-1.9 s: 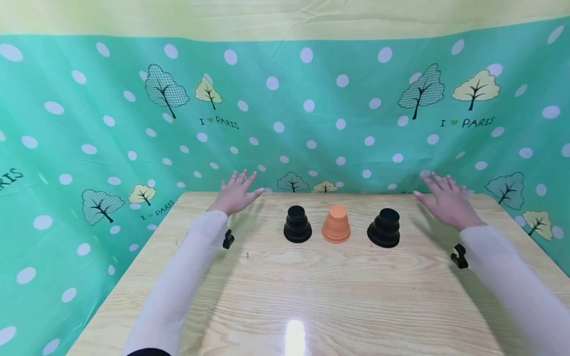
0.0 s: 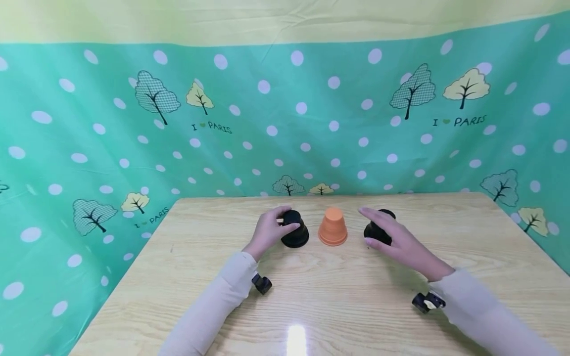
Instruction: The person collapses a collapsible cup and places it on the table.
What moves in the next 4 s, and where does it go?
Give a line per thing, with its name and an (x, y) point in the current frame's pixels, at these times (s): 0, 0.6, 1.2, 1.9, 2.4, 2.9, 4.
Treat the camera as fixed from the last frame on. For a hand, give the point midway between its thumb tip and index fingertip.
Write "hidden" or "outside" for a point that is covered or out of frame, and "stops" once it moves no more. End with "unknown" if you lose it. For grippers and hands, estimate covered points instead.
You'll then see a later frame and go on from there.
black collapsible cup: (294, 229) (312, 235) (326, 240) (329, 239) (329, 242) (328, 251) (326, 249)
left hand: (293, 217) (309, 227) (323, 242) (322, 239) (317, 228) (322, 232) (320, 235)
right hand: (361, 226) (343, 237) (337, 238) (340, 234) (339, 233) (337, 238) (328, 235)

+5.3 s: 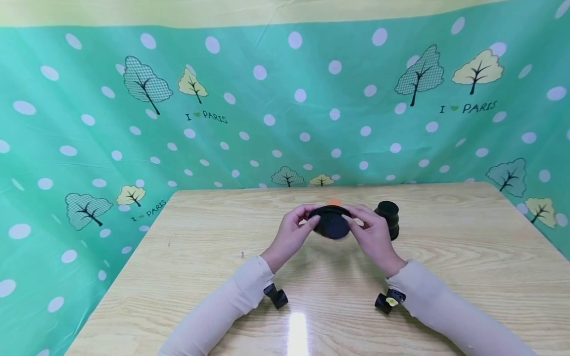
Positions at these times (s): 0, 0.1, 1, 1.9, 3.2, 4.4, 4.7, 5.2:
black collapsible cup: (331, 222) (330, 222) (326, 238) (327, 228) (324, 236) (326, 221) (324, 232) (324, 233)
right hand: (340, 213) (339, 214) (323, 226) (334, 215) (327, 222) (334, 210) (324, 217) (323, 218)

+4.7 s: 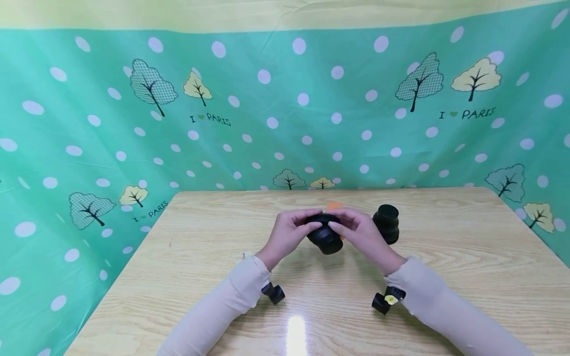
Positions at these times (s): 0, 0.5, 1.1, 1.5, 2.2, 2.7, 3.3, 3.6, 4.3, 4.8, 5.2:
right hand: (326, 218) (325, 219) (335, 210) (336, 210) (325, 220) (332, 210) (334, 210) (328, 217) (335, 212) stops

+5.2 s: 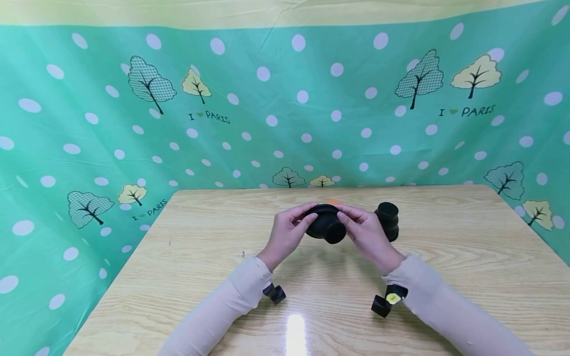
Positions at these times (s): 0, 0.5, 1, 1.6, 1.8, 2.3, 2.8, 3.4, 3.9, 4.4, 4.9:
left hand: (315, 210) (316, 210) (314, 208) (314, 213) (320, 221) (316, 221) (317, 224) (318, 224) (318, 222) (317, 220) (317, 209)
right hand: (332, 209) (342, 205) (339, 206) (337, 208) (331, 214) (326, 221) (325, 223) (325, 224) (324, 221) (324, 221) (333, 209)

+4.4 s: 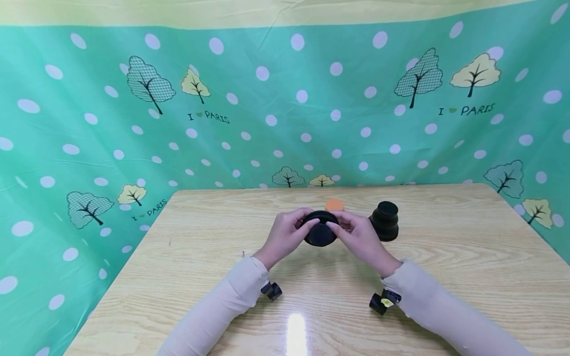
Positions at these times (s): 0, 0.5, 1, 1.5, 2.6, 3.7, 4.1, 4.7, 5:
black collapsible cup: (320, 227) (326, 218) (325, 217) (324, 227) (323, 220) (319, 231) (324, 219) stops
left hand: (317, 220) (317, 209) (315, 205) (320, 216) (316, 208) (320, 218) (313, 208) stops
right hand: (324, 220) (333, 209) (332, 211) (326, 221) (328, 214) (319, 224) (328, 213) stops

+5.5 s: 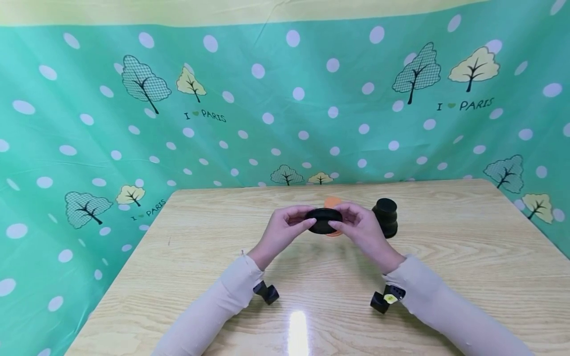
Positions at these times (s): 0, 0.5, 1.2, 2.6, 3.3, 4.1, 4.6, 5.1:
black collapsible cup: (323, 221) (321, 224) (314, 221) (292, 224) (275, 218) (275, 221) stops
orange collapsible cup: (332, 204) (332, 204) (332, 204) (332, 204) (332, 204) (331, 216) (333, 215) (328, 216)
left hand: (313, 216) (312, 217) (311, 217) (288, 223) (271, 217) (272, 220) (271, 215) (295, 208)
right hand: (327, 218) (320, 228) (319, 219) (318, 218) (337, 200) (332, 205) (334, 203) (328, 208)

